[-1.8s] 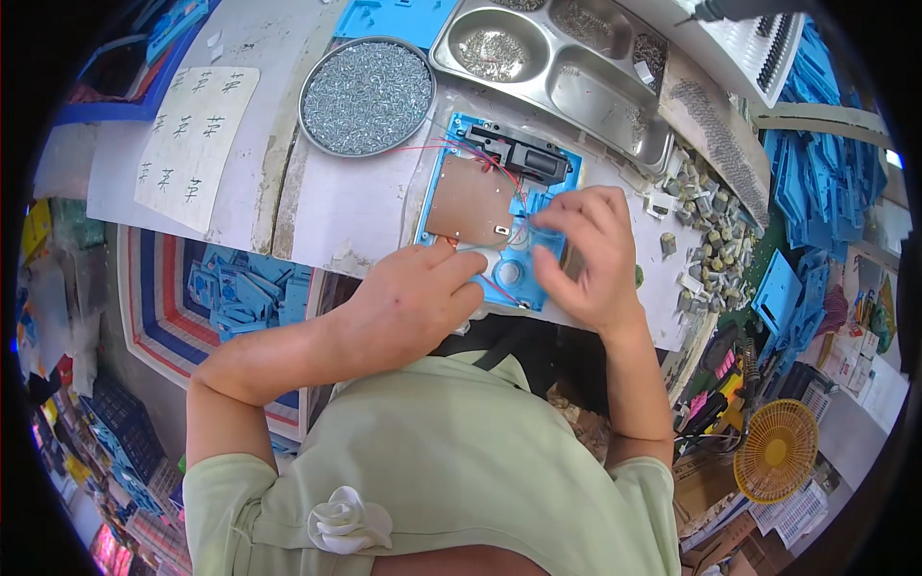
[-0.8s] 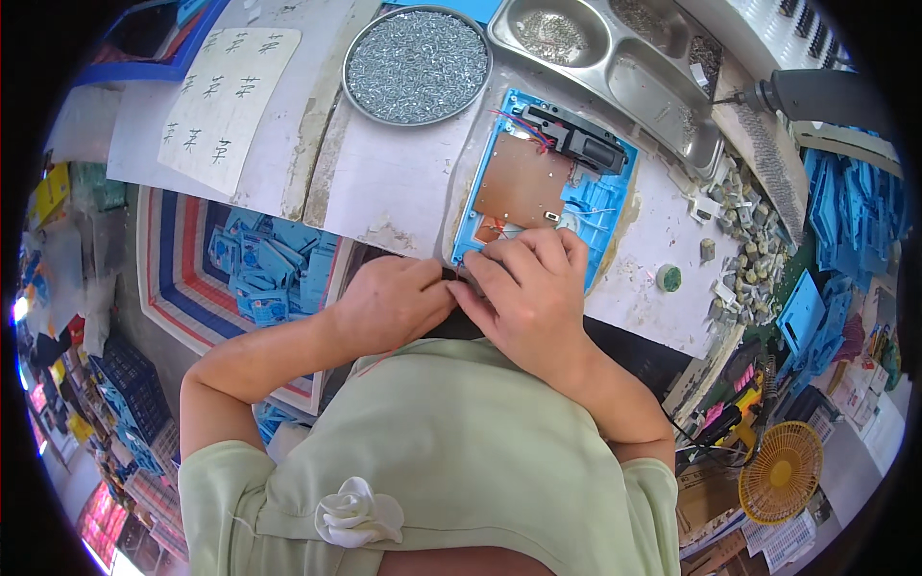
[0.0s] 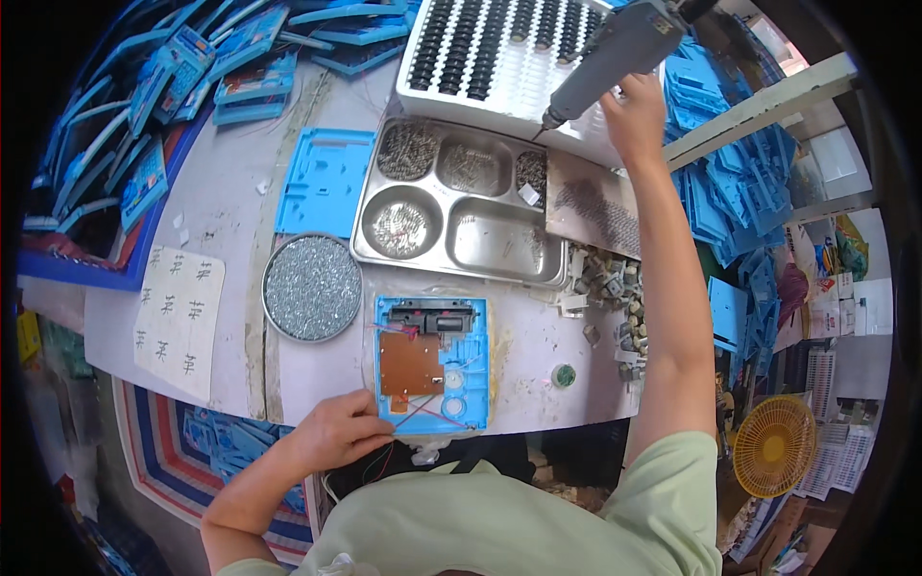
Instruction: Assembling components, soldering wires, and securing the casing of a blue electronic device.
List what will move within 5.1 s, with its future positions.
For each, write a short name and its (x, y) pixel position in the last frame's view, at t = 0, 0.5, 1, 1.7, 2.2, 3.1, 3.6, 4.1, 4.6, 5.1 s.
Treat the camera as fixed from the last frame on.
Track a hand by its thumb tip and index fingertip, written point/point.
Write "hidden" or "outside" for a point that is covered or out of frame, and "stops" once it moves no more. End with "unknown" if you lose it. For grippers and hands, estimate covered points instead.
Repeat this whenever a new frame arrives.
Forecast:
white plastic lever piece: hidden hidden hidden (568, 312) (570, 302) (461, 434) (451, 447) (532, 424) (537, 410) (540, 409)
left hand: (385, 442)/(388, 430) (383, 441)/(384, 429) (384, 439)/(389, 424) (381, 439)/(386, 423) (512, 255)/(507, 246) (421, 421)/(442, 416) (441, 446)/(457, 453) (487, 136)/(472, 93) (487, 131)/(476, 90) (503, 104)/(489, 60)
right hand: (598, 81)/(603, 74) (604, 59)/(611, 46) (469, 399)/(465, 393) (489, 399)/(486, 379) (582, 313)/(588, 304) (476, 433)/(469, 426) (484, 456)/(466, 450) (543, 441)/(530, 413) (543, 428)/(532, 403) (538, 428)/(529, 402)

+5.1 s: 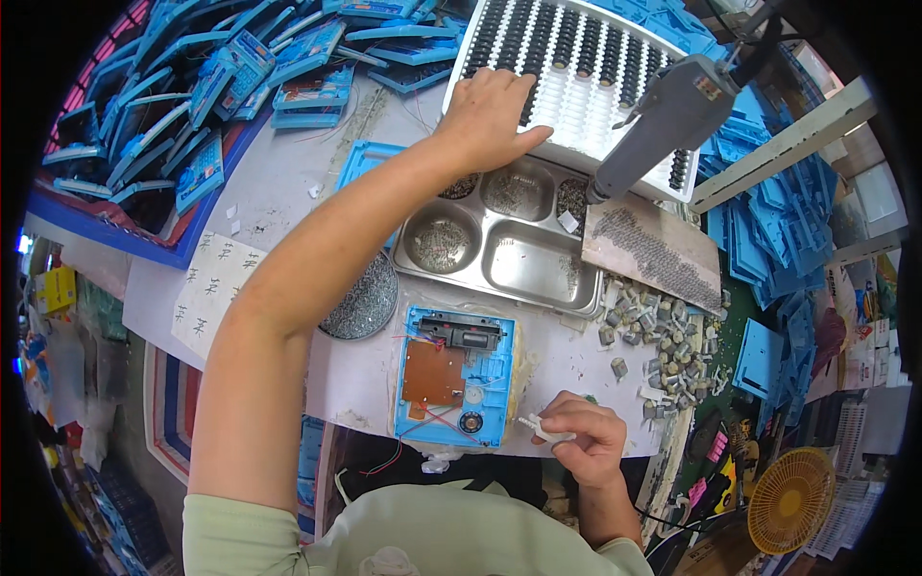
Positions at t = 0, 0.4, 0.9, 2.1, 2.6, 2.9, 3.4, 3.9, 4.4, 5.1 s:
white plastic lever piece: (547, 431) (548, 434) (539, 441) (605, 382) (591, 369) (566, 385) (521, 400) (490, 402) stops
left hand: (542, 129)/(529, 85) (547, 119)/(527, 80) (557, 111)/(536, 58) (511, 375)/(508, 373) (516, 377)/(510, 375) (482, 378)/(469, 370) (460, 372)/(458, 362) (455, 370)/(449, 370) (460, 373)/(454, 367) (448, 368)/(446, 369)
right hand: (547, 451)/(541, 424) (549, 454)/(544, 427) (541, 458)/(536, 432) (600, 391)/(609, 366) (596, 386)/(598, 363) (577, 393)/(574, 377) (541, 414)/(544, 394) (514, 416)/(509, 401) (507, 408)/(502, 389) (609, 343)/(613, 331)

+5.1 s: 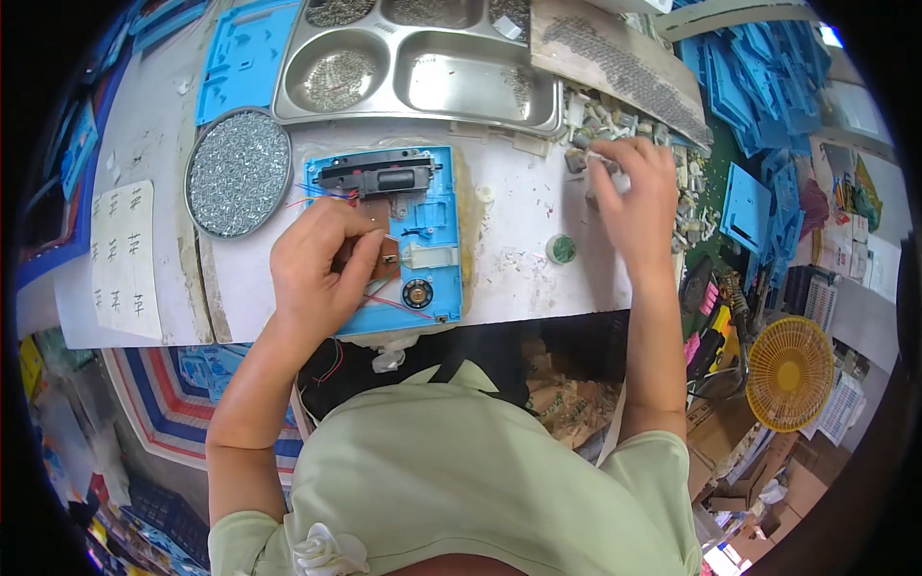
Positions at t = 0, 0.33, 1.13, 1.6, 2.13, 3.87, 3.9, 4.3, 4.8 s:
small silver motor: hidden (576, 116) (558, 242) (614, 232) (607, 248) (581, 250) (577, 250) (481, 286) (479, 297)
left hand: (374, 231)/(369, 233) (371, 232)/(368, 232) (537, 242)/(526, 237) (579, 134)/(562, 133) (535, 44)/(510, 36) (455, 311)/(462, 289) (459, 311)/(465, 286) (459, 312)/(457, 281) (456, 313)/(455, 286)
right hand: (581, 172)/(585, 157) (566, 126)/(585, 121) (541, 253)/(564, 233) (621, 249)/(626, 240) (620, 273)/(623, 265) (570, 273)/(568, 231) (564, 277)/(564, 231) (484, 311)/(469, 254) (478, 318)/(478, 263)

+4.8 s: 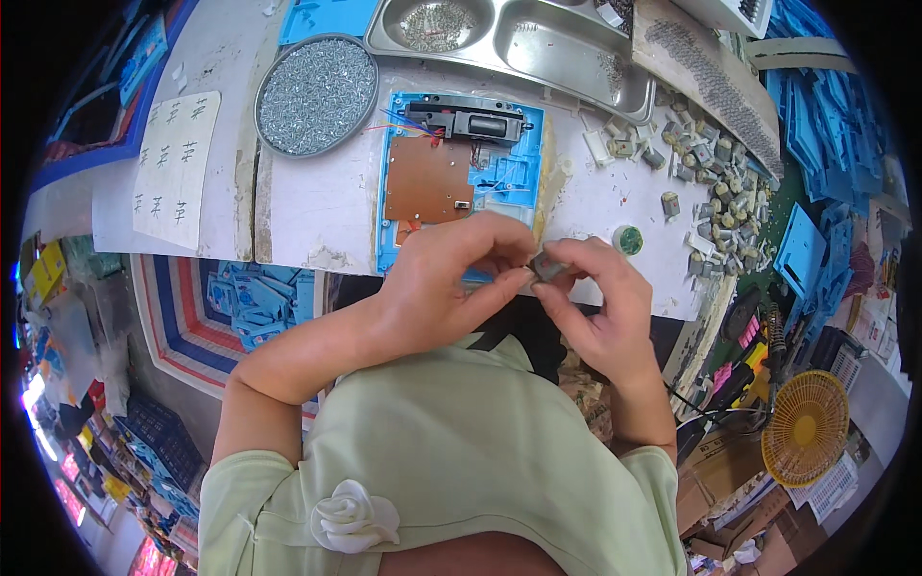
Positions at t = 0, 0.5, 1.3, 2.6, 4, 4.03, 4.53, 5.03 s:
small silver motor: (546, 265) (522, 272) (579, 246) hidden (522, 176) (524, 177) (518, 174) (514, 173)
black soldering iron: hidden hidden hidden hidden hidden hidden (767, 385) (741, 437)
left hand: (518, 276)/(525, 247) (500, 276)/(500, 261) (496, 207)/(503, 178) (425, 195)/(424, 181) (502, 189)/(514, 177) (506, 196)/(520, 183) (492, 182)/(504, 176) (487, 187)/(500, 176)
right hand: (539, 287)/(552, 230) (523, 287)/(532, 264) (574, 261)/(588, 237) (467, 166)/(455, 145) (571, 200)/(581, 190) (591, 208)/(601, 198) (760, 376)/(757, 368) (751, 432)/(751, 427)

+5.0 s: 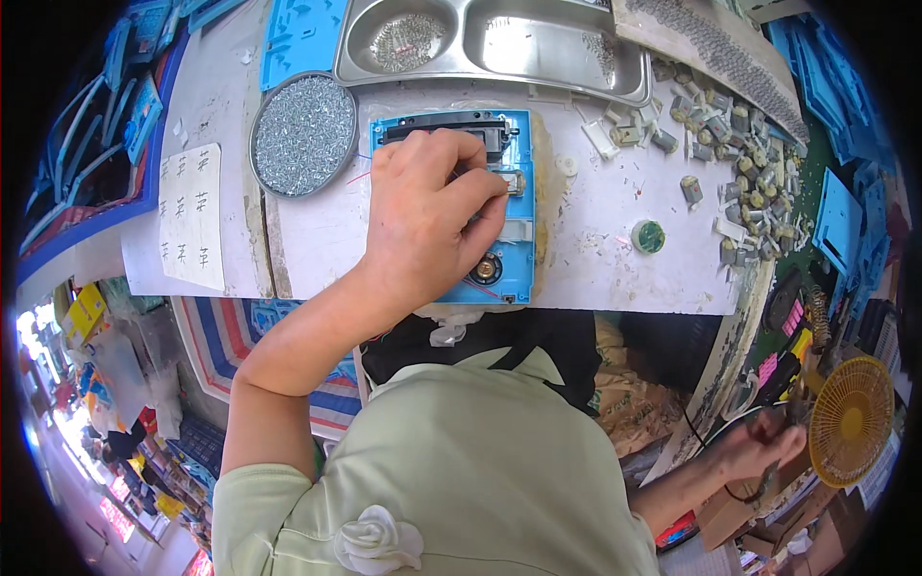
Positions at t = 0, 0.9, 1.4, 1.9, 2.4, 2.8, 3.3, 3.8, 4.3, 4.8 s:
black soldering iron: (782, 439) (595, 289) (605, 299) (606, 293) (618, 294) (616, 293) (612, 290) (609, 279) (601, 271) (596, 270)
left hand: (489, 202)/(497, 190) (488, 208)/(503, 192) (488, 208)/(503, 192) (485, 209)/(502, 193) (484, 208)/(501, 192) (484, 208)/(501, 192) (474, 190)/(496, 171) (487, 191)/(505, 173) stops
right hand: (793, 434)/(793, 428) (583, 302)/(598, 274) (592, 313)/(607, 290) (595, 309)/(615, 285) (605, 308)/(626, 287) (603, 308)/(625, 285) (598, 303)/(620, 284) (598, 293)/(618, 269) (591, 285)/(608, 261) (585, 286)/(600, 262)

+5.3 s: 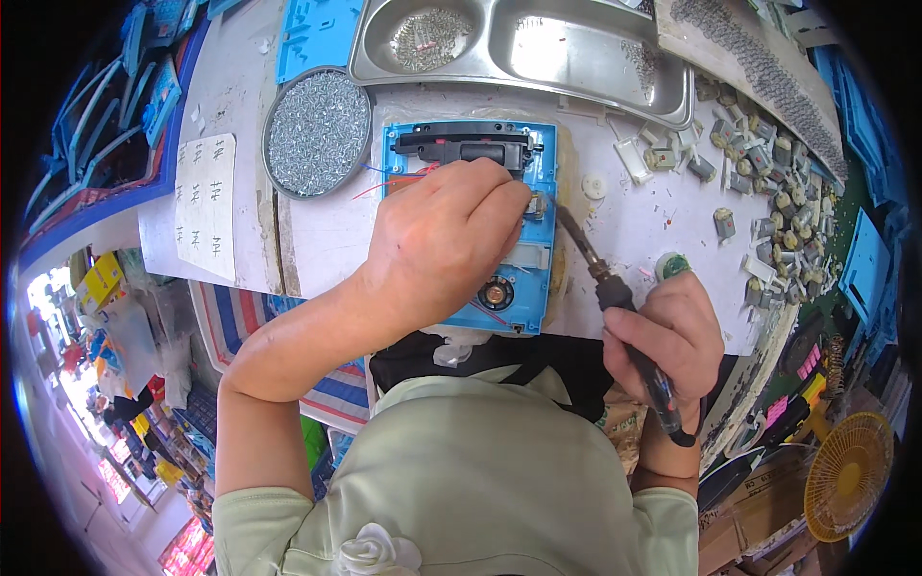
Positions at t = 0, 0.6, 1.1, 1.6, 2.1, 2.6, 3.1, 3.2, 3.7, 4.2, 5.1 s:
black soldering iron: (619, 305) (629, 306) (628, 306) (642, 299) (625, 261) (516, 138) (501, 168) (518, 177) (588, 289) (572, 279) (583, 281)
thin red wire: (369, 189) (369, 189) (369, 189) (413, 173) (468, 185) (455, 178) (445, 184) (457, 186) (459, 179) stops
left hand: (501, 213)/(523, 193) (501, 213)/(522, 196) (499, 214)/(521, 193) (395, 206)/(395, 179) (470, 196)/(461, 181) (465, 190)/(463, 184) (458, 195)/(452, 187) (459, 203)/(457, 195) (461, 194)/(456, 185) stops
right hand: (608, 320)/(611, 309) (615, 322)/(623, 309) (612, 322)/(622, 309) (628, 316)/(640, 299) (585, 297)/(613, 254) (486, 178)/(473, 91) (487, 198)/(453, 134) (498, 208)/(473, 146) (568, 309)/(596, 277) (559, 287)/(564, 262) (570, 294)/(568, 273)

